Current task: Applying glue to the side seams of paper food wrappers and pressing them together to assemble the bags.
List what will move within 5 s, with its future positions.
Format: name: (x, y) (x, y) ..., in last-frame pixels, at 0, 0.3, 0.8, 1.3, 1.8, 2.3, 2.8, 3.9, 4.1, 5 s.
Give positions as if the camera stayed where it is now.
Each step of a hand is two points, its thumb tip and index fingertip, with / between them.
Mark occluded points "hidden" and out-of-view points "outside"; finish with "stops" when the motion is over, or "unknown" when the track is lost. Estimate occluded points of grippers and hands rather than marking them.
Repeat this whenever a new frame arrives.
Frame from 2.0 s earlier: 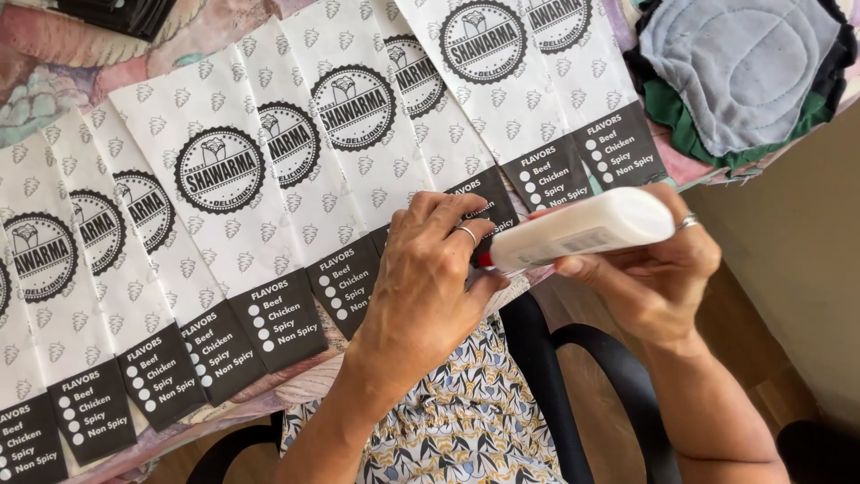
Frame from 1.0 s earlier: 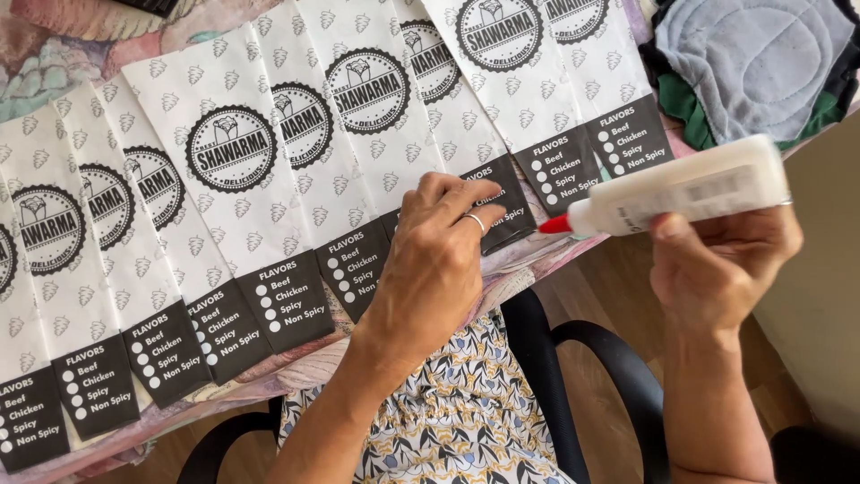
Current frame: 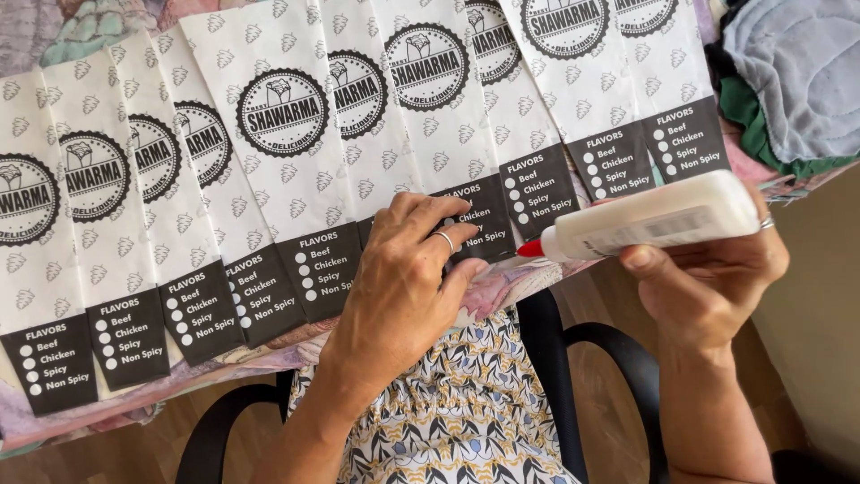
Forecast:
white glue bottle with red tip: (645, 219) (589, 233) (668, 222) (509, 250) (565, 245) (521, 251) (467, 262) (391, 287) (474, 265) (323, 297)
left hand: (482, 267)/(474, 225) (474, 257)/(471, 221) (451, 245)/(462, 218) (417, 310)/(403, 251) (412, 287)/(402, 253) (378, 277)/(398, 250) (333, 315)/(321, 280) (317, 317)/(316, 278) (314, 307)/(319, 280) (278, 357)/(245, 302)
right hand: (628, 257)/(684, 205) (576, 271)/(631, 228) (658, 244)/(701, 222) (496, 287)/(529, 257) (556, 280)/(636, 239) (522, 287)/(579, 237) (479, 296)/(526, 276) (389, 322)/(411, 277) (478, 295)/(524, 273) (335, 331)/(347, 263)

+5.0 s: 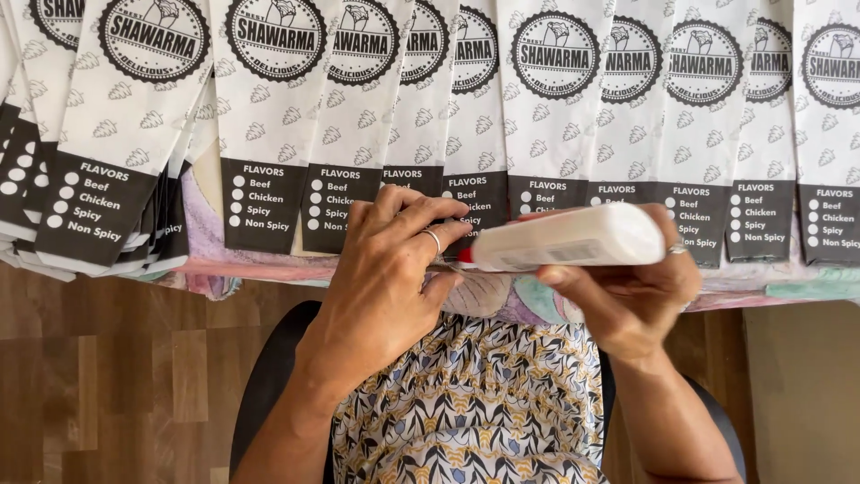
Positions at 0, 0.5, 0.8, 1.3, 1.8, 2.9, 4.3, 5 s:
white glue bottle with red tip: (564, 239) (593, 240) (580, 235) (545, 218) (461, 220) (497, 214) (365, 228) (267, 218)
left hand: (462, 283)/(464, 219) (463, 250)/(467, 221) (439, 244)/(467, 218) (400, 246)/(396, 217) (394, 265)/(388, 219) (324, 229)/(321, 210) (282, 251)/(312, 222) (216, 260)/(216, 214)
right hand: (555, 276)/(621, 215) (585, 277)/(668, 230) (574, 272)/(658, 241) (551, 254)/(600, 240) (474, 252)/(518, 205) (521, 244)/(595, 185) (411, 247)/(459, 206) (322, 235)/(376, 256)

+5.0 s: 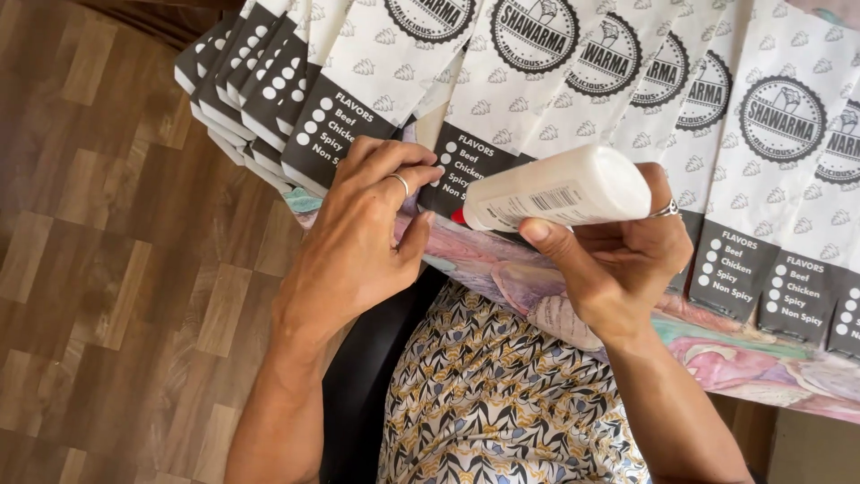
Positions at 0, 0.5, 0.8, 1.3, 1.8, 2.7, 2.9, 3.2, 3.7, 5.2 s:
white glue bottle with red tip: (554, 191) (579, 198) (564, 200) (627, 207) outside outside stops
left hand: (424, 213)/(439, 172) (434, 210)/(436, 173) (435, 205)/(439, 174) (404, 188)/(445, 166) (791, 204)/(816, 207) outside outside outside outside outside
right hand: (530, 220)/(574, 254) (562, 231)/(611, 221) (546, 230)/(596, 228) (580, 236)/(609, 234) outside outside outside outside outside outside

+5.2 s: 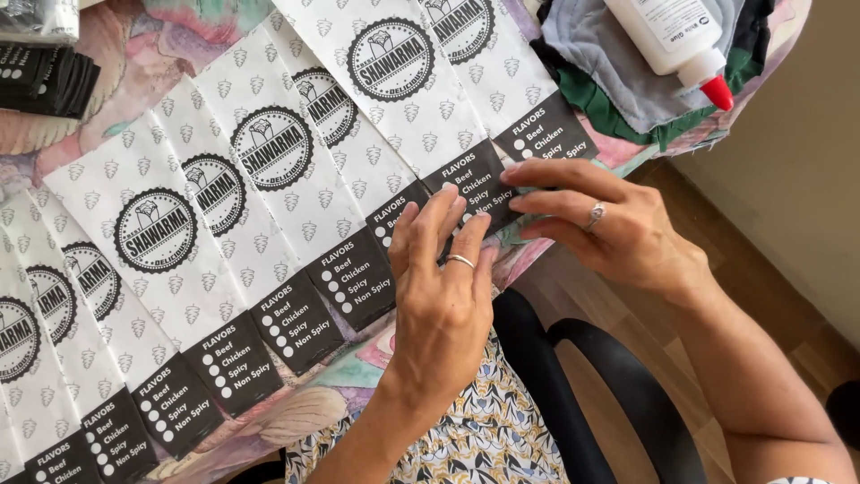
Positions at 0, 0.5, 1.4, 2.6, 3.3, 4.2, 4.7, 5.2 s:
black and white shawarma wrapper: (348, 145) (348, 145) (348, 145) (358, 150) (365, 153) (365, 152) stops
left hand: (491, 242)/(485, 216) (481, 234)/(483, 236) (488, 231)/(473, 216) (436, 291)/(421, 269) (425, 273)/(409, 284) (416, 286)/(407, 259) (383, 325)/(360, 302) (377, 334)/(361, 318)
right hand: (526, 224)/(519, 199) (522, 205)/(524, 210) (514, 181)/(518, 189) (468, 271)/(454, 248) (453, 247)/(465, 248) (433, 249)/(441, 227) (462, 247)/(415, 241) (413, 305)/(398, 299)

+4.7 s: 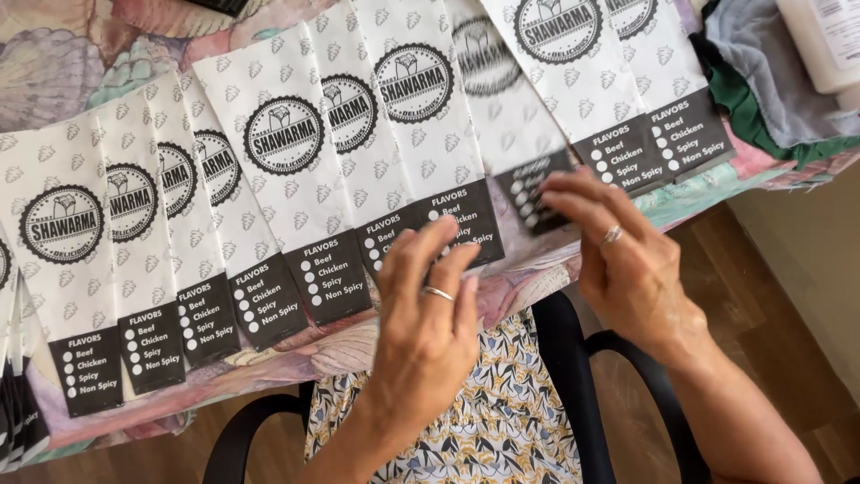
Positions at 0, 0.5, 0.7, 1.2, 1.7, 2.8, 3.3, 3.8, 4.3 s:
black and white shawarma wrapper: (427, 128) (430, 127) (429, 129) (431, 128) (431, 129) (439, 108) stops
left hand: (481, 274)/(473, 243) (469, 283)/(464, 262) (465, 271)/(463, 261) (464, 261)/(451, 247) (476, 251)/(455, 235) (408, 310)/(387, 283) (400, 295)/(389, 295) (389, 294)/(370, 284) (396, 287)/(378, 263)
right hand: (591, 212)/(548, 195) (525, 257)/(511, 249) (523, 252)/(508, 248) (486, 241)/(503, 225) (501, 232)/(505, 231) (432, 295)/(413, 271) (433, 275)/(426, 275) (425, 268)/(422, 254) (436, 264)/(417, 253)

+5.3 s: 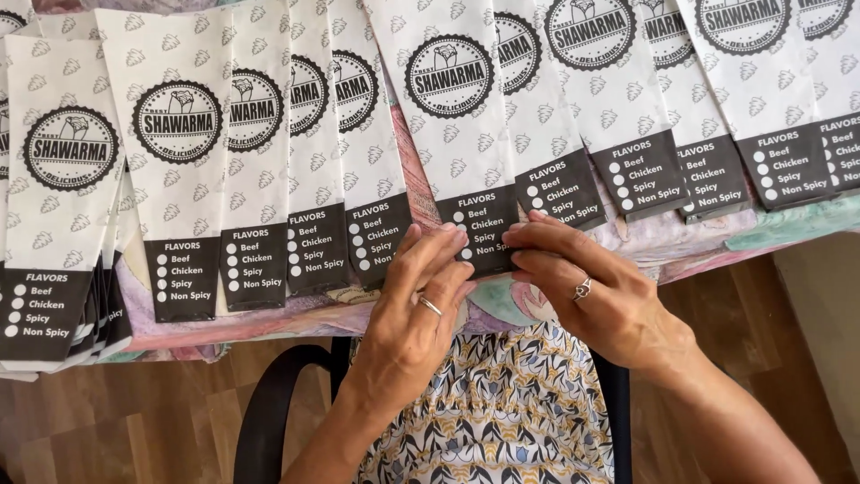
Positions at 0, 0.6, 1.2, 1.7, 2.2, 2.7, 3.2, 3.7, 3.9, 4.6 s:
black and white shawarma wrapper: (460, 122) (458, 123) (460, 125) (459, 122) (487, 101) stops
black and white shawarma wrapper: (364, 140) (364, 140) (364, 140) (364, 140) (383, 127) (391, 131) (394, 132) (395, 136) (391, 133) (387, 134)
left hand: (477, 286)/(468, 256) (467, 260)/(455, 259) (465, 247)/(452, 232) (443, 269)/(463, 239) (477, 280)/(436, 247) (421, 291)/(412, 276) (405, 279)/(399, 271) (388, 271)/(382, 252) (394, 266)/(378, 248) (386, 256)/(371, 241)
right hand: (526, 275)/(515, 260) (515, 248)/(521, 248) (515, 240)/(511, 231) (525, 239)/(514, 226) (522, 234)/(512, 214) (458, 276)/(446, 266) (454, 266)/(448, 261) (440, 254)/(438, 233) (445, 250)/(437, 234) (440, 253)/(430, 230)

